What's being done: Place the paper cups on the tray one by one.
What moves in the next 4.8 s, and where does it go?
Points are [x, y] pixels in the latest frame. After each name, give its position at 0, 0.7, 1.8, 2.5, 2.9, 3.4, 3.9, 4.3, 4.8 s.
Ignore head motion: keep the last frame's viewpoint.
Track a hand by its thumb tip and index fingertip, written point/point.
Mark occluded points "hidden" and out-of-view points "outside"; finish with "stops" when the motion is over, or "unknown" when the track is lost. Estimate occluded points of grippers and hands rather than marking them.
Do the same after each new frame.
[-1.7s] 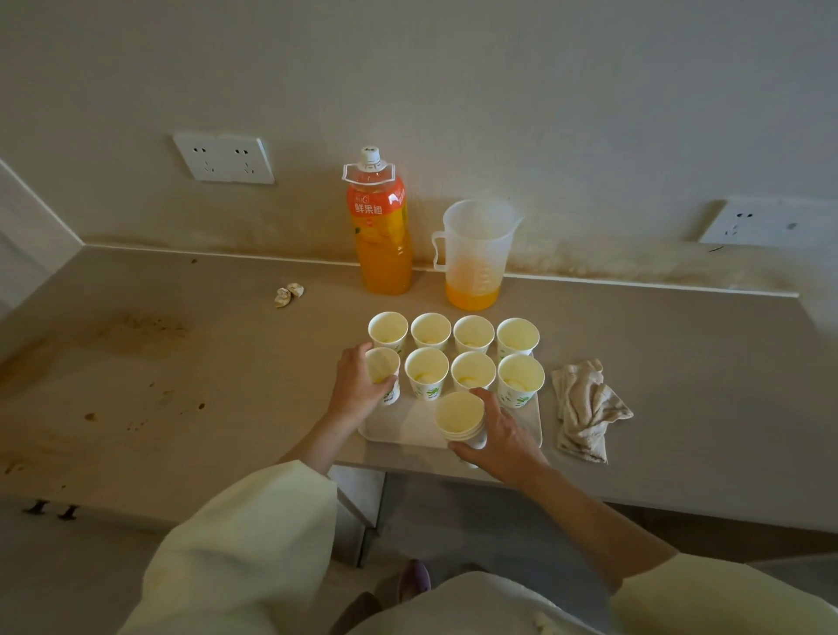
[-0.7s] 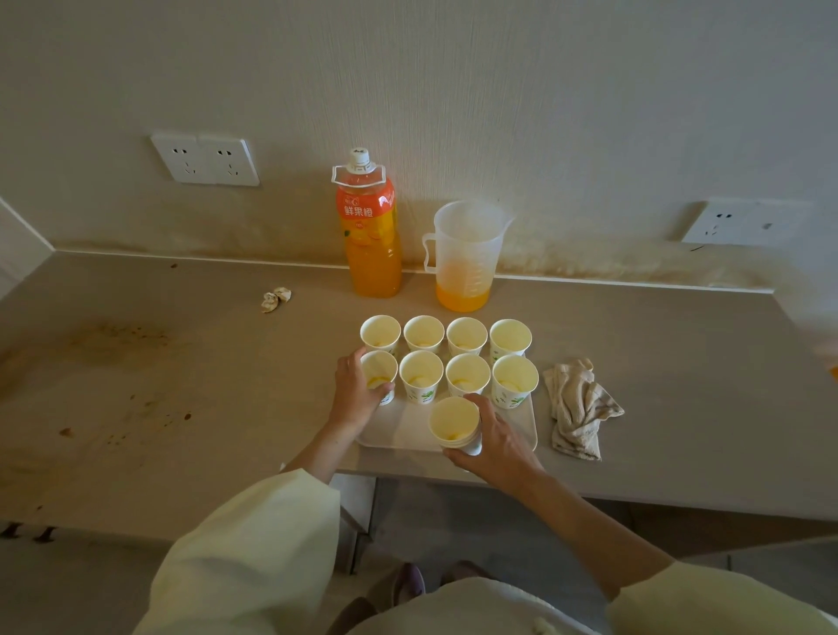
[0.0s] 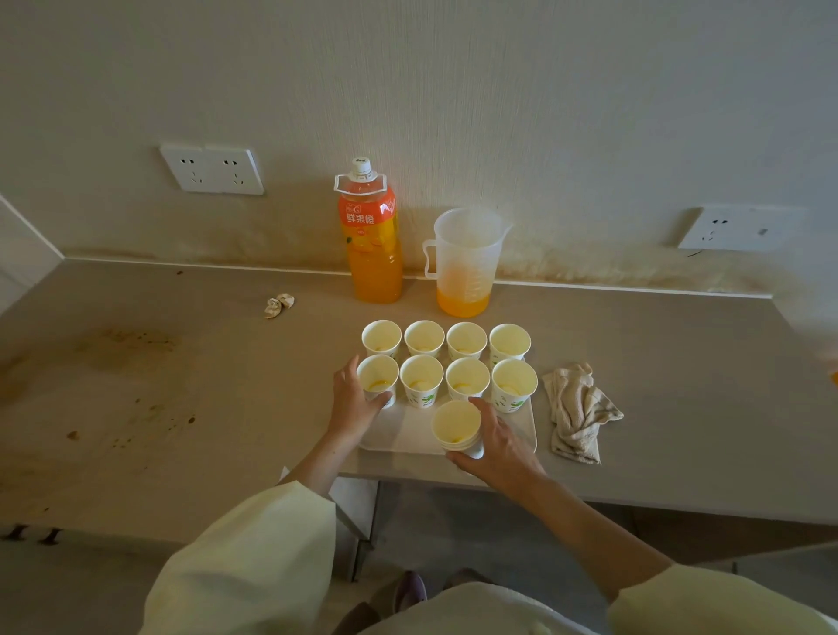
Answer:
white paper cup: hidden hidden [449, 433] [457, 435] [456, 428] [402, 417] [407, 413] [408, 413] [402, 415]
white paper cup: [458, 428] [466, 429] [460, 443] [463, 445] [466, 436] [470, 435] [471, 431] [469, 430] [487, 425]
left hand: [391, 396]/[354, 357] [392, 390]/[350, 353] [461, 434]/[439, 408] [470, 418]/[441, 403] [460, 400]/[442, 410] [416, 426]/[385, 391] [423, 421]/[380, 380] [425, 412]/[390, 386] [491, 432]/[468, 394]
right hand: [444, 453]/[469, 396] [449, 454]/[473, 396] [439, 465]/[454, 414] [439, 461]/[457, 409] [441, 454]/[467, 409] [450, 461]/[476, 409] [451, 457]/[477, 408] [449, 455]/[474, 406] [458, 446]/[479, 397]

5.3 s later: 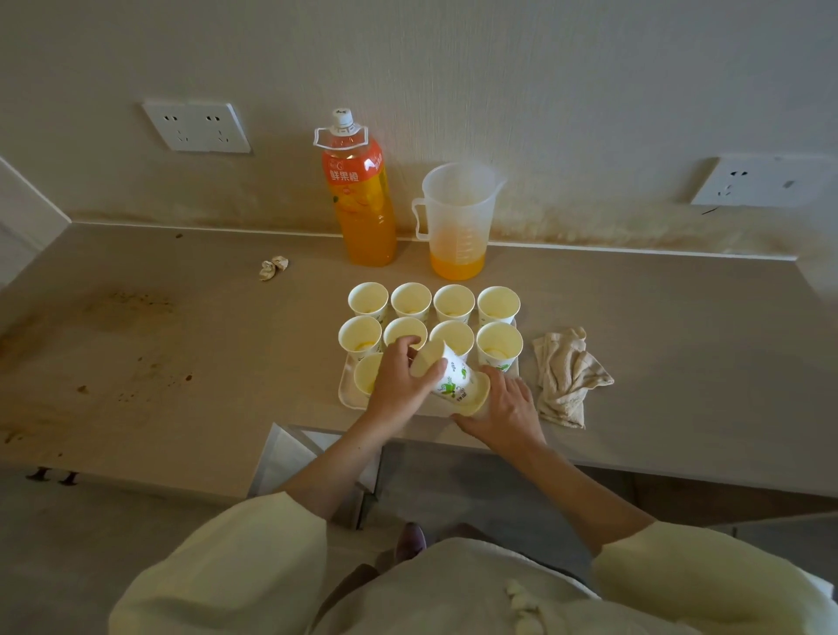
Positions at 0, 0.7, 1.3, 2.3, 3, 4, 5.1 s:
white paper cup: [441, 371] [432, 376] [433, 376] [430, 380] stops
white paper cup: [473, 394] [493, 387] [483, 385] [475, 384] [477, 379] [476, 382] [475, 387]
left hand: [447, 360]/[424, 341] [449, 391]/[429, 342] [444, 395]/[425, 342] [442, 399]/[427, 366] [438, 410]/[427, 389] [439, 410]/[427, 387] [415, 363]/[402, 333]
right hand: [452, 421]/[480, 373] [469, 413]/[510, 367] [461, 403]/[496, 358] [460, 402]/[491, 371] [474, 407]/[490, 391] [478, 407]/[489, 395] [486, 360]/[498, 347]

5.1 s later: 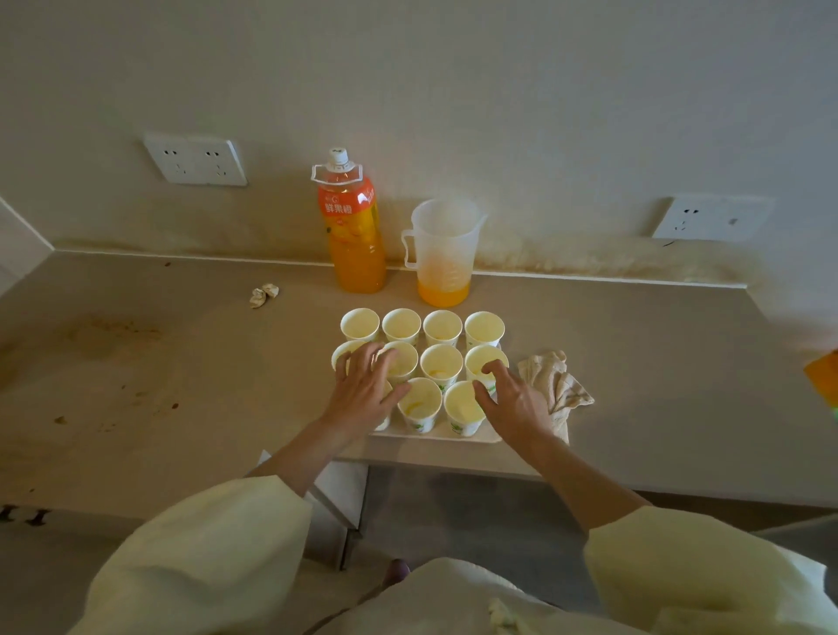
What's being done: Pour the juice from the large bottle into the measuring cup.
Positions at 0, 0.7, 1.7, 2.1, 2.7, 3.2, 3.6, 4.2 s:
left hand: [409, 383]/[395, 355] [379, 273]/[372, 258] [338, 150]/[342, 144] [344, 159]/[345, 153] [348, 151]/[331, 158] [351, 160]/[340, 152] [335, 160]/[334, 153] [349, 142]/[347, 132]
right hand: [476, 379]/[487, 367] [451, 290]/[453, 274] [337, 206]/[365, 171] [331, 200]/[354, 172] stops

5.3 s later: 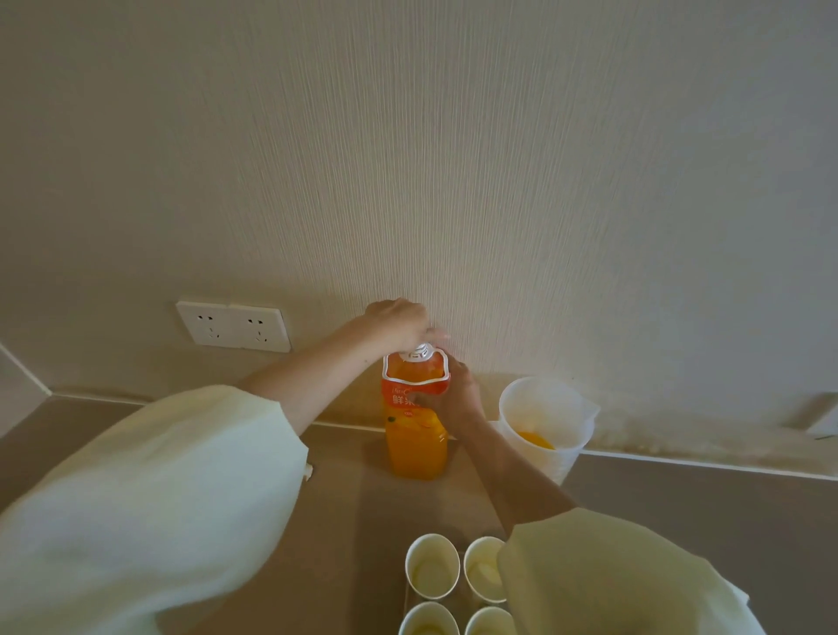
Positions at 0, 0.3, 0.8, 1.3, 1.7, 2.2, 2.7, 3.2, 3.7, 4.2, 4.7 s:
large orange juice bottle: [416, 410] [416, 411] [415, 412] [414, 413] [413, 411] [413, 410] [406, 413] [428, 410] [434, 407] [435, 409] [429, 428]
white bottle cap: hidden hidden [406, 325] [349, 424] [374, 516] [375, 533] stops
left hand: [431, 329]/[417, 332] [436, 340]/[423, 322] [412, 329]/[394, 337] [368, 428]/[360, 431] [372, 523]/[376, 515] [374, 531]/[377, 502] [420, 434]/[402, 387] [442, 448]/[419, 386] [456, 440]/[426, 386] [451, 436]/[421, 373] [442, 455]/[435, 369]
right hand: [405, 392]/[424, 353] [402, 391]/[424, 353] [403, 391]/[425, 352] [404, 390]/[426, 355] [405, 388]/[426, 354] [405, 389]/[427, 356] [407, 385]/[399, 358] [452, 362]/[456, 369] [451, 359]/[455, 366] [470, 313]/[478, 332] [492, 341]/[496, 331]

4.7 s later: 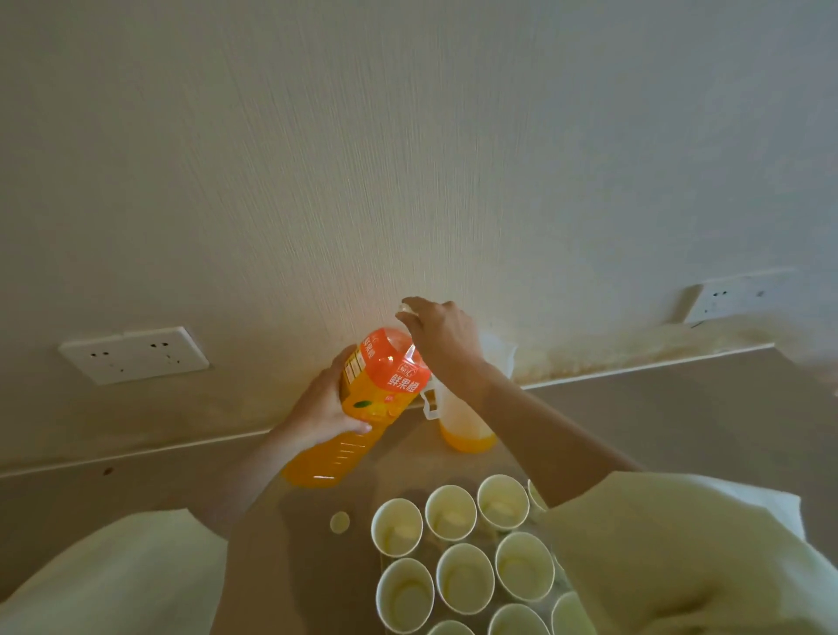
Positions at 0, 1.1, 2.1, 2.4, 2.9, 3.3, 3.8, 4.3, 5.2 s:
large orange juice bottle: [363, 403] [342, 433] [336, 432] stops
left hand: [382, 425]/[360, 347] [361, 456]/[367, 361] stops
right hand: [400, 307]/[405, 296] [349, 416]/[383, 376] [354, 401]/[376, 362] [355, 398]/[378, 360] stops

